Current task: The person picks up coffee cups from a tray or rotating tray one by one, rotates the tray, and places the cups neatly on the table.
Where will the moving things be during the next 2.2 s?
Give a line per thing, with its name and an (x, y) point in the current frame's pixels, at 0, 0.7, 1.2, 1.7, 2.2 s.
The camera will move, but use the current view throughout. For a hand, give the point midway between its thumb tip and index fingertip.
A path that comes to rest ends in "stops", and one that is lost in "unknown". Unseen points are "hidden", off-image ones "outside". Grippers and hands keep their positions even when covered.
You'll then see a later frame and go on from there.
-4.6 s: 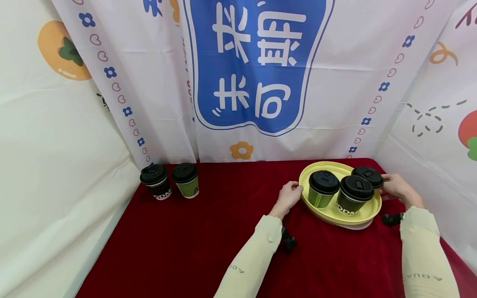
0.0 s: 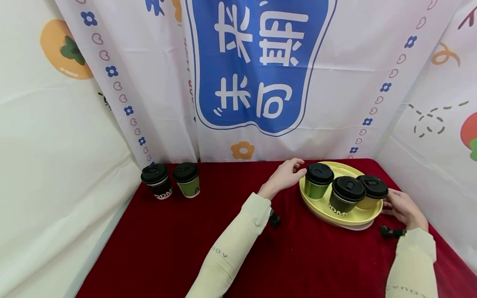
green coffee cup with black lid: (318, 180) (319, 182) (319, 182) (317, 182) (312, 171)
left hand: (299, 166) (321, 173) (322, 174) (317, 171) (308, 159)

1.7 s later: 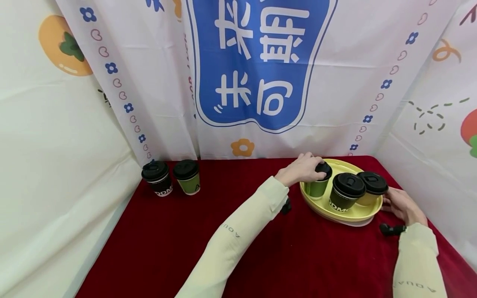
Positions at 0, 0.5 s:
green coffee cup with black lid: (317, 179) (312, 168)
left hand: (318, 168) (308, 156)

